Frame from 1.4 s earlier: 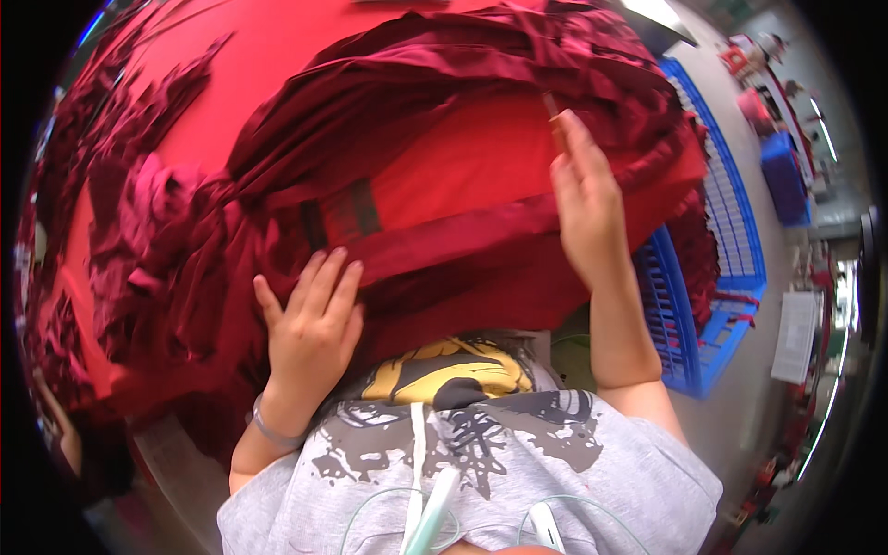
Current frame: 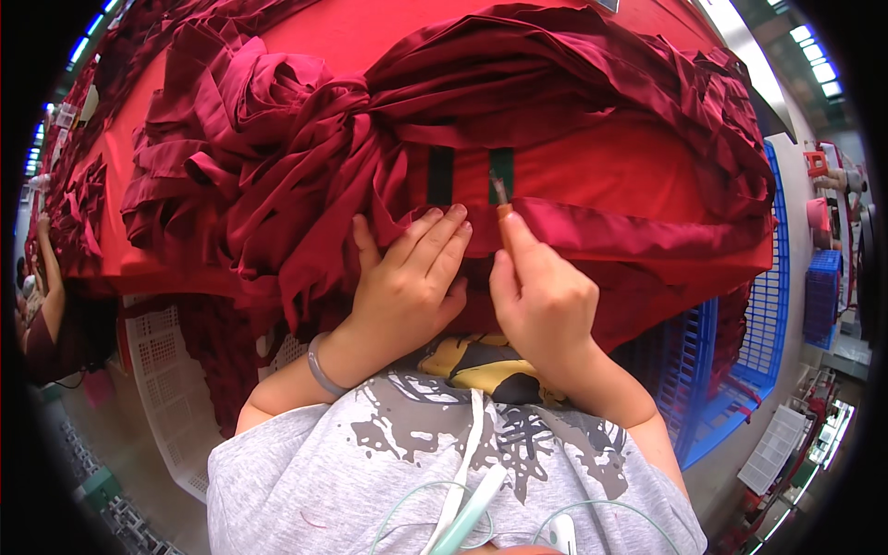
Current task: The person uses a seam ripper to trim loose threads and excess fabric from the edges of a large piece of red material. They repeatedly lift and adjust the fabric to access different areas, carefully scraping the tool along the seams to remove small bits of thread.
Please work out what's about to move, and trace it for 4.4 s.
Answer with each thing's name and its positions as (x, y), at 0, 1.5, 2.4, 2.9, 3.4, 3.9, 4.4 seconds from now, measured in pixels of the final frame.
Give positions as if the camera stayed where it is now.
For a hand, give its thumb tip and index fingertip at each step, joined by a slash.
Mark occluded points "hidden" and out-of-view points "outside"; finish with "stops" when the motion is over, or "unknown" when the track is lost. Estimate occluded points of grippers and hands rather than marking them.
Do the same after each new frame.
orange-handled seam ripper: (502, 205) (483, 239) (507, 211) (487, 231) (491, 226) (466, 201) (494, 239)
dark red fabric strip: (576, 229) (571, 227) (576, 229) (573, 228) (573, 229) (608, 235) (608, 241)
left hand: (454, 280)/(465, 228) (449, 280)/(465, 228) (450, 280)/(465, 231) (450, 279)/(474, 235) (450, 280)/(475, 236) (450, 279)/(474, 233) (467, 263)/(468, 209)
right hand: (503, 257)/(509, 214) (509, 283)/(494, 248) (507, 247)/(516, 207) (506, 270)/(499, 231) (507, 269)/(506, 227) (499, 217)/(499, 203) (492, 251)/(489, 244)

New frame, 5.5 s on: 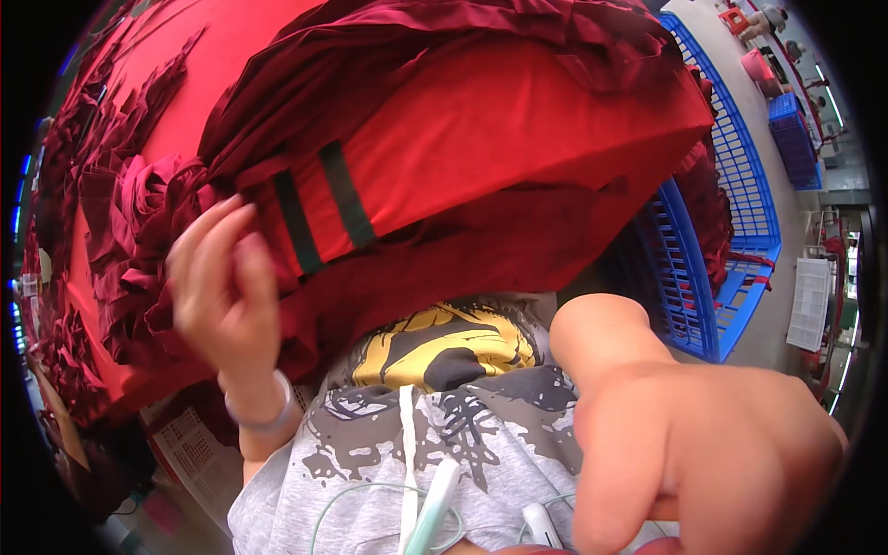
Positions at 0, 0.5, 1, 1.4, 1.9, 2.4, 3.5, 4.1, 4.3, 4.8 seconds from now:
orange-handled seam ripper: hidden (768, 346) (752, 119) (743, 94) hidden hidden (360, 214) (358, 205) (364, 232) (368, 172)
dark red fabric strip: hidden (394, 97) (405, 134) (491, 138) (495, 156) (489, 159) (440, 176) (439, 177) (440, 178) (453, 170)
left hand: (245, 237)/(242, 210) (315, 184)/(315, 167) (215, 281)/(196, 298) (255, 244)/(243, 235) (306, 273)/(301, 248) (292, 247)/(280, 262) (348, 264)/(336, 223) (351, 271)/(339, 223) stops
right hand: (742, 525)/(744, 496) (700, 349)/(656, 362) (658, 42)/(640, 25) (715, 72)/(713, 77) (672, 93)/(674, 95) (681, 74)/(692, 82) (380, 245)/(371, 213) (379, 237)/(364, 202) (386, 267)/(371, 231) (372, 208)/(364, 166)

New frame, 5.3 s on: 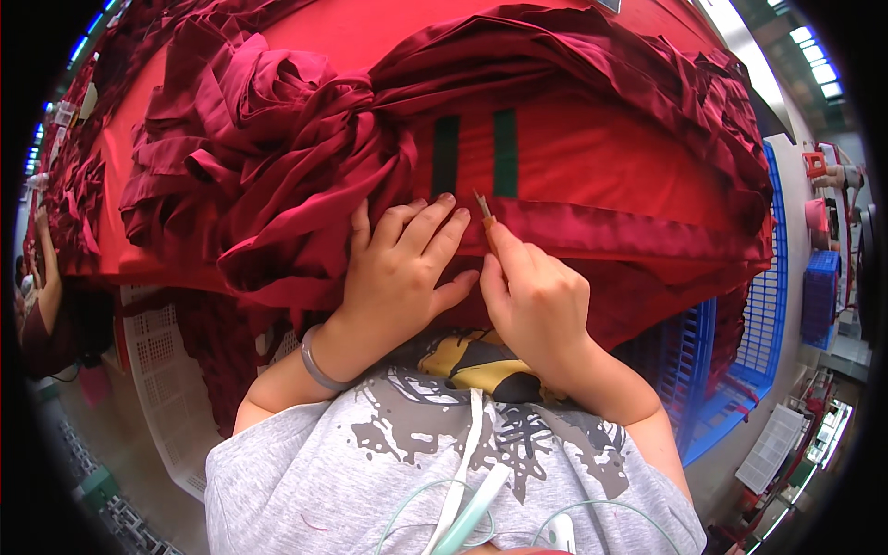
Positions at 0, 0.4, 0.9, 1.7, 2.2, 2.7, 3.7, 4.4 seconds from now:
orange-handled seam ripper: (488, 221) (484, 230) (497, 240) (487, 177) (470, 196) (582, 178) hidden (598, 301)
dark red fabric strip: (583, 229) (584, 229) (582, 228) (613, 232) (614, 233) (556, 256) hidden hidden
left hand: (462, 274)/(463, 214) (463, 270)/(463, 215) (464, 274)/(476, 223) (458, 276)/(474, 226) (452, 268)/(472, 226) (433, 288)/(422, 269) (465, 132)/(457, 99) (494, 137)/(489, 101)
right hand: (492, 258)/(496, 220) (495, 271)/(491, 237) (507, 276)/(504, 237) (514, 211)/(515, 172) (497, 204)/(496, 196) (574, 174)/(599, 201) unknown

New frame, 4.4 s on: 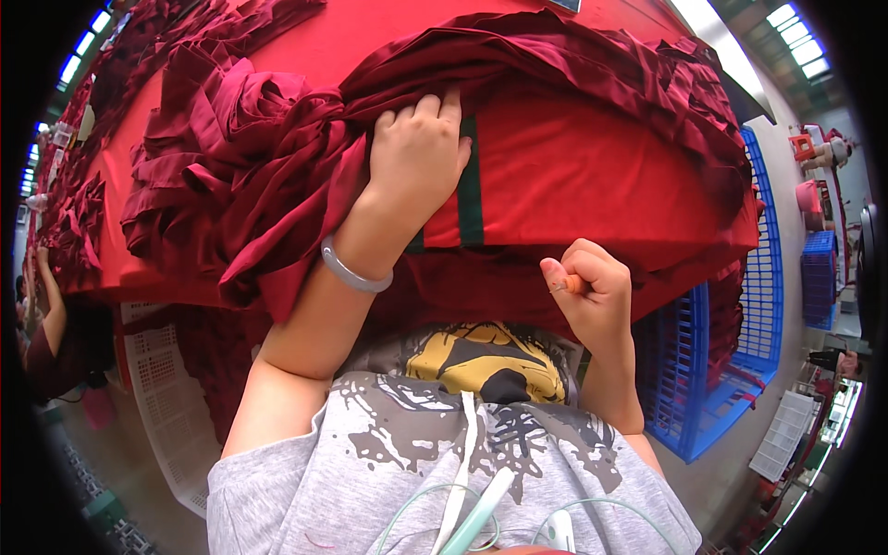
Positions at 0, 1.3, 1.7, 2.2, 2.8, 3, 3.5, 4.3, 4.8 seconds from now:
orange-handled seam ripper: (572, 284) hidden (858, 280) hidden hidden hidden hidden (732, 204) (691, 180)
dark red fabric strip: hidden (563, 234) (594, 227) (566, 207) (536, 85) (552, 107) (593, 184) (594, 213) (562, 209)
left hand: (461, 140)/(454, 107) (373, 241)/(359, 233) (371, 200)/(350, 212) (386, 208)/(377, 172) (355, 151)/(342, 127) (365, 175)/(356, 164) (366, 201)/(346, 197) (413, 267)/(425, 223) (437, 264)/(433, 206)
right hand: (537, 266)/(569, 285) (800, 252)/(784, 211) (852, 236)/(845, 210) (698, 118)/(708, 127) (705, 22)/(707, 25) (730, 64)/(729, 69) (776, 186)/(780, 189) (723, 204)/(728, 212) (664, 168)/(685, 168)

